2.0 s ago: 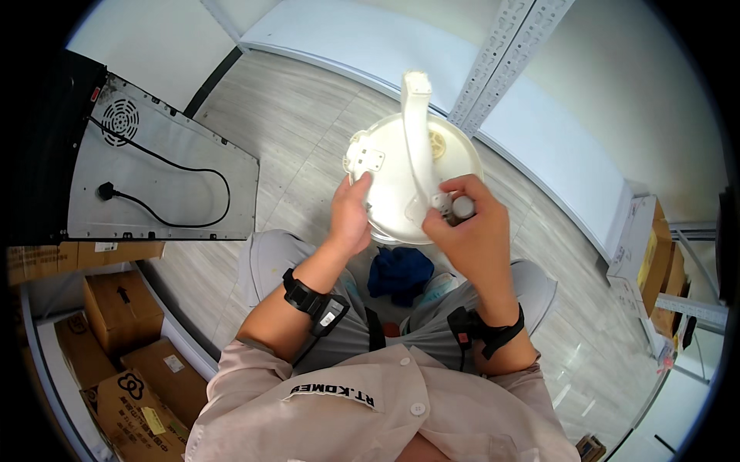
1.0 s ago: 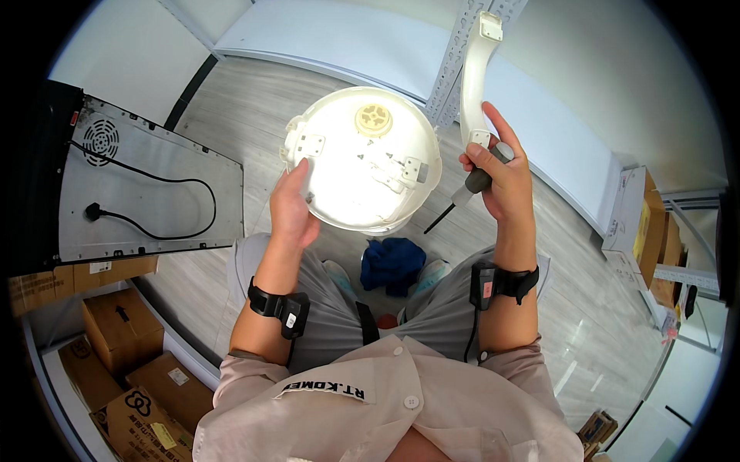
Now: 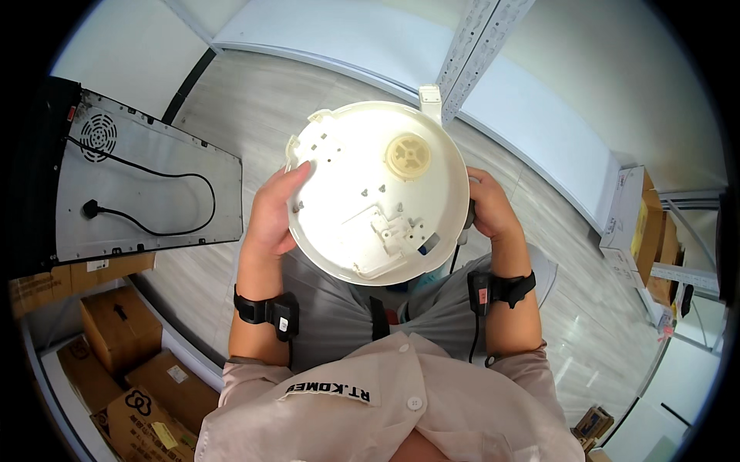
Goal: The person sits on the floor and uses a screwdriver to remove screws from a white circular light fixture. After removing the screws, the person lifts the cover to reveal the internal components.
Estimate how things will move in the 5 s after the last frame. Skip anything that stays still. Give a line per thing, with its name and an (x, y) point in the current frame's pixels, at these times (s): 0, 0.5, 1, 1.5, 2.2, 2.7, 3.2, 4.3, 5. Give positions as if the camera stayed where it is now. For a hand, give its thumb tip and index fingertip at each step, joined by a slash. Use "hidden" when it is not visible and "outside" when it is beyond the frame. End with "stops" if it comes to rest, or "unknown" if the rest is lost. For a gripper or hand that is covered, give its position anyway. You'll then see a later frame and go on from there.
white round plastic cover: (378, 192) (367, 203) (364, 208) (365, 204) (378, 182) (379, 186) (383, 189) (400, 211) (409, 227)
gray-handled screwdriver: (466, 226) (445, 259) (440, 268) (439, 267) (435, 259) hidden hidden hidden hidden
left hand: (304, 165)/(329, 158) (300, 163)/(327, 167) (301, 165)/(328, 164) (290, 169)/(327, 164) (327, 172)/(318, 140) (335, 184)/(317, 138) (340, 185)/(320, 138) (353, 203)/(342, 153) (362, 218)/(353, 166)
right hand: (450, 173)/(434, 168) (449, 197)/(410, 219) (417, 245)/(399, 238) (418, 252)/(401, 241) (419, 235)/(403, 230) (414, 269)/(397, 222) (407, 223)/(400, 199) (425, 205)/(412, 188) (435, 217)/(424, 197)

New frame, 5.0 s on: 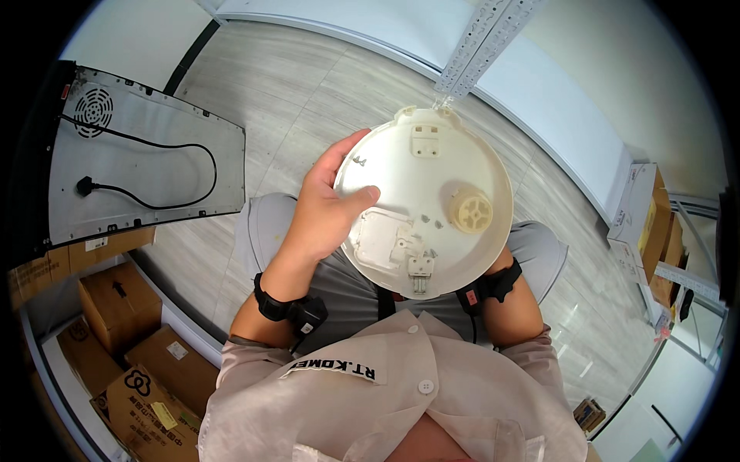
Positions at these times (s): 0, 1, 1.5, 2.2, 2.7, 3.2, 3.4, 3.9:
white round plastic cover: (424, 202) (418, 252) (403, 282) (404, 278) (403, 280) (405, 231) (397, 199) (385, 177)
gray-handled screwdriver: hidden hidden hidden hidden hidden hidden (488, 200) (525, 189)
left hand: (376, 190)/(368, 134) (372, 238)/(368, 185) (360, 252)/(363, 221) (383, 225)/(384, 213) (390, 235)/(389, 214) (376, 192)/(368, 173) (357, 166)/(352, 157) (343, 152)/(340, 143)
right hand: (452, 193)/(440, 171) (475, 208)/(425, 177) (453, 236)/(404, 211) (456, 233)/(410, 196) (449, 230)/(405, 205) (458, 150)/(436, 169) (493, 137)/(471, 150) (446, 204)/(447, 198)

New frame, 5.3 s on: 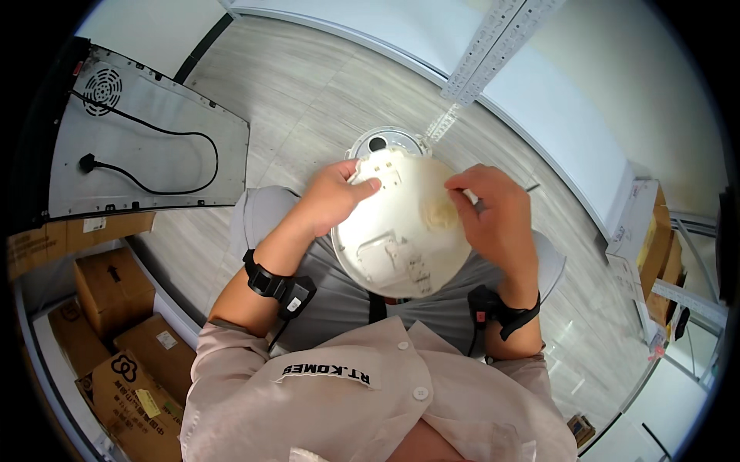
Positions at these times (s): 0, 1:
white round plastic cover: (402, 224) (406, 248)
gray-handled screwdriver: (528, 191) (495, 190)
left hand: (380, 181)/(383, 174) (402, 208)/(404, 196)
right hand: (456, 195)/(453, 188) (423, 207)/(417, 207)

